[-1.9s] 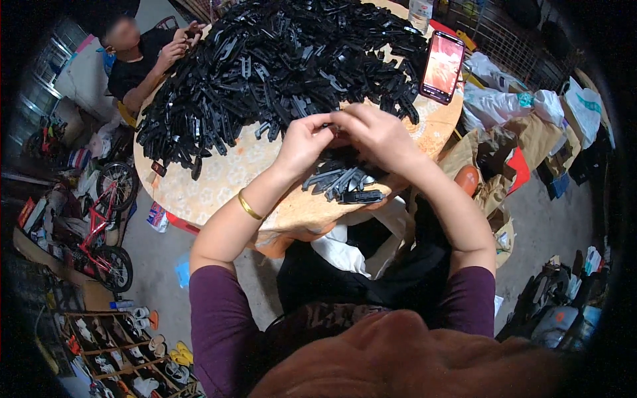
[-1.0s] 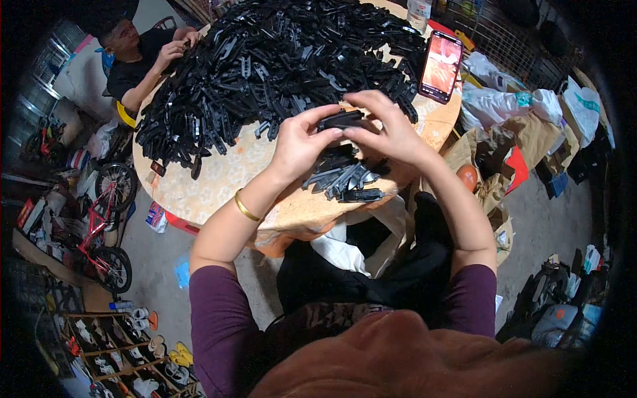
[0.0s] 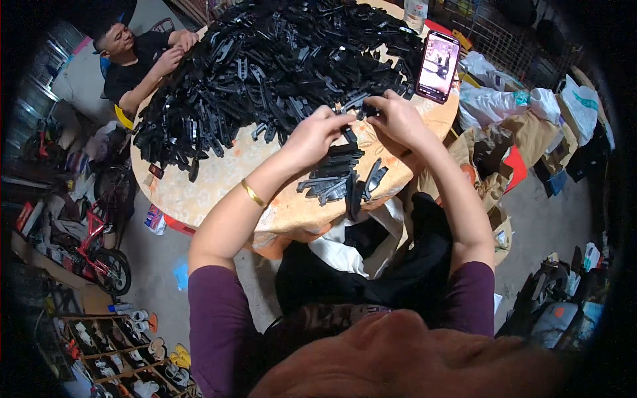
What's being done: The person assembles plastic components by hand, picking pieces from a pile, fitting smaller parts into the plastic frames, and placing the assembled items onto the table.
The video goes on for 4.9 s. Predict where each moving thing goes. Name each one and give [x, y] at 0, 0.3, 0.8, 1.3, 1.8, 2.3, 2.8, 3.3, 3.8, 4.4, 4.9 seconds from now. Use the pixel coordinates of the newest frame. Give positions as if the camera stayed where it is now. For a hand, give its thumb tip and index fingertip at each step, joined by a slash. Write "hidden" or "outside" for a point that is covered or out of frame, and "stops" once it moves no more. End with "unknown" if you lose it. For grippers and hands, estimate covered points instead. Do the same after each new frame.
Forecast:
black plastic clip frame: hidden hidden [346, 124] [344, 110] [337, 124] [345, 130] [353, 162] [353, 165] hidden hidden hidden
black plastic clip frame: hidden hidden hidden hidden hidden hidden hidden hidden [353, 131] [322, 104] [327, 121]
small black plastic insert: hidden hidden hidden hidden hidden hidden hidden hidden [371, 100] [334, 120] hidden
left hand: [339, 134]/[352, 118] [338, 135]/[343, 127] [338, 136]/[346, 124] [339, 129]/[335, 113] [335, 128]/[339, 115] [338, 139]/[341, 118] [347, 165]/[353, 154] [342, 137]/[343, 130] [351, 135]/[354, 123] [327, 111]/[332, 100] [322, 106]/[330, 115]
right hand: [370, 119]/[369, 101] [367, 123]/[371, 117] [366, 129]/[357, 115] [370, 117]/[367, 99] [345, 136]/[342, 120] [350, 142]/[345, 123] [374, 84]/[374, 75] [361, 99]/[363, 94] [371, 99]/[362, 88] [338, 113]/[331, 109] [337, 129]/[332, 111]

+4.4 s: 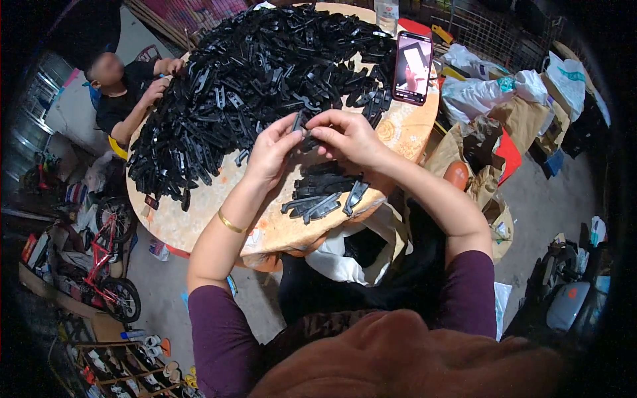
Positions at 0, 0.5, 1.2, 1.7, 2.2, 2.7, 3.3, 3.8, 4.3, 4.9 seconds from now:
black plastic clip frame: [299, 124] [305, 141] [316, 139] [340, 172] hidden hidden hidden hidden hidden hidden
black plastic clip frame: hidden hidden hidden [347, 152] [303, 125] [311, 127] [308, 136] [316, 133] [317, 141] [327, 158]
left hand: [303, 131]/[308, 119] [298, 126]/[307, 134] [313, 148]/[314, 131] [324, 172]/[328, 165] [298, 128]/[303, 120] [307, 134]/[308, 122] [312, 138]/[316, 124] [313, 143]/[312, 117] [317, 147]/[320, 128] [315, 143]/[322, 137]
right hand: [314, 132]/[307, 128] [315, 148]/[307, 131] [325, 150]/[321, 130] [359, 149]/[347, 141] [321, 106]/[313, 97] [322, 88]/[319, 80] [313, 131]/[318, 126] [324, 144]/[323, 112] [338, 140]/[334, 120] [344, 137]/[342, 129]

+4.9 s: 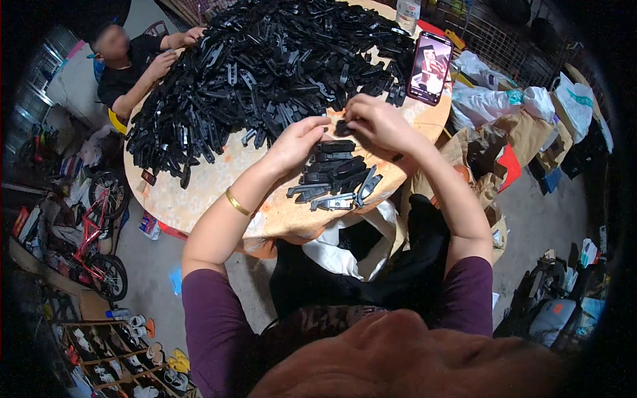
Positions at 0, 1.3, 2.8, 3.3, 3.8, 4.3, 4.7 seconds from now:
black plastic clip frame: [342, 127] [323, 123] [328, 123] [336, 146] hidden hidden hidden
black plastic clip frame: hidden hidden hidden [337, 121] [319, 112] [321, 114] [319, 123]
small black plastic insert: hidden hidden hidden hidden [346, 102] [353, 114] hidden
left hand: [326, 130]/[333, 124] [318, 125]/[324, 117] [324, 131]/[325, 103] [328, 134]/[332, 133] [316, 116]/[319, 110] [316, 121]/[317, 109] [319, 130]/[327, 116]
right hand: [355, 126]/[354, 118] [340, 113]/[334, 103] [336, 133]/[333, 113] [354, 120]/[347, 109] [354, 111]/[348, 99] [357, 117]/[356, 106] [337, 130]/[329, 116]

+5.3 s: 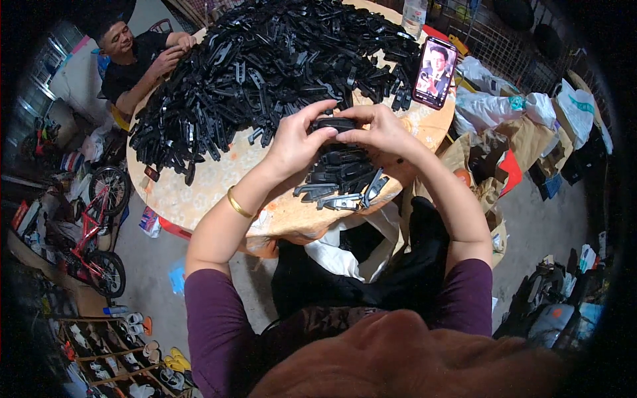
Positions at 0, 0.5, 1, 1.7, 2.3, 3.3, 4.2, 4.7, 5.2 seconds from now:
black plastic clip frame: [334, 123] [355, 165] hidden hidden hidden hidden hidden hidden hidden
left hand: [332, 131]/[332, 104] [340, 145]/[345, 139] [316, 116]/[329, 97] [313, 108]/[313, 98] [321, 111]/[319, 97] [315, 118]/[318, 101] [317, 114]/[321, 100] [323, 117]/[322, 94] [324, 119]/[328, 100]
right hand: [340, 141]/[335, 121] [381, 79]/[374, 61] [370, 94]/[366, 85] [340, 95]/[336, 85] [329, 112]/[332, 90] [354, 118]/[360, 104] [333, 116]/[328, 102] [334, 123]/[331, 97] [339, 113]/[337, 102]

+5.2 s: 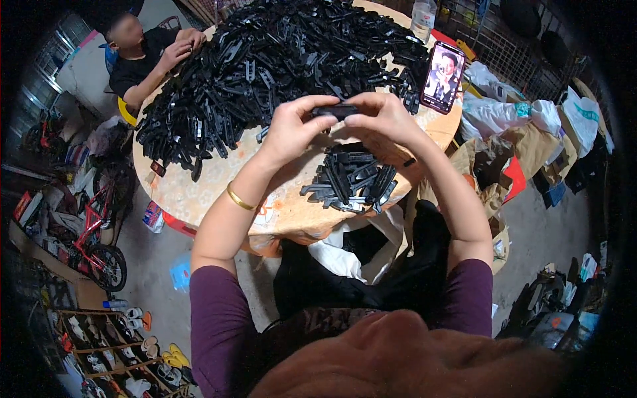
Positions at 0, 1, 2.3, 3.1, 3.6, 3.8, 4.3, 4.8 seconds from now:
black plastic clip frame: hidden hidden [317, 121] [325, 114] [318, 112] [330, 108] stops
left hand: [334, 121]/[339, 102] [315, 122]/[318, 99] [302, 127]/[314, 115] [327, 121]/[326, 101] [317, 112]/[323, 102] [318, 109]/[324, 102] [322, 108]/[330, 101] [331, 116]/[332, 98]
right hand: [349, 115]/[347, 104] [329, 114]/[327, 102] [354, 132]/[356, 120] [335, 123]/[328, 105] [347, 109]/[340, 83] [344, 102]/[340, 92] [338, 113]/[344, 99] [345, 122]/[343, 99]

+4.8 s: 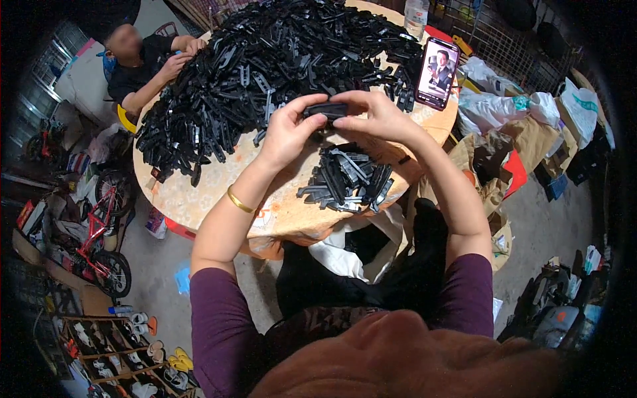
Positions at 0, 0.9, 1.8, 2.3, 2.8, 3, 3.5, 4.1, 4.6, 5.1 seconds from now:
black plastic clip frame: [325, 110] [337, 140] hidden hidden hidden hidden hidden hidden hidden hidden
black plastic clip frame: hidden hidden [318, 107] [318, 105] [321, 105] [332, 110] hidden hidden hidden hidden
black plastic clip frame: hidden hidden hidden hidden hidden hidden hidden [309, 106] [315, 109] [318, 118]
left hand: [324, 117]/[325, 99] [308, 135]/[314, 126] [308, 113]/[313, 97] [314, 108]/[313, 96] [320, 112]/[319, 93] [302, 111]/[304, 97] [307, 130]/[315, 118] [310, 110]/[303, 103] [326, 121]/[322, 104] [322, 128]/[320, 111]
right hand: [338, 122]/[336, 99] [339, 121]/[345, 116] [325, 111]/[323, 99] [323, 115]/[321, 94] [330, 118]/[328, 101] [343, 117]/[339, 110] [348, 117]/[355, 114] [346, 96]/[338, 69] [338, 108]/[329, 79] [324, 122]/[318, 107]

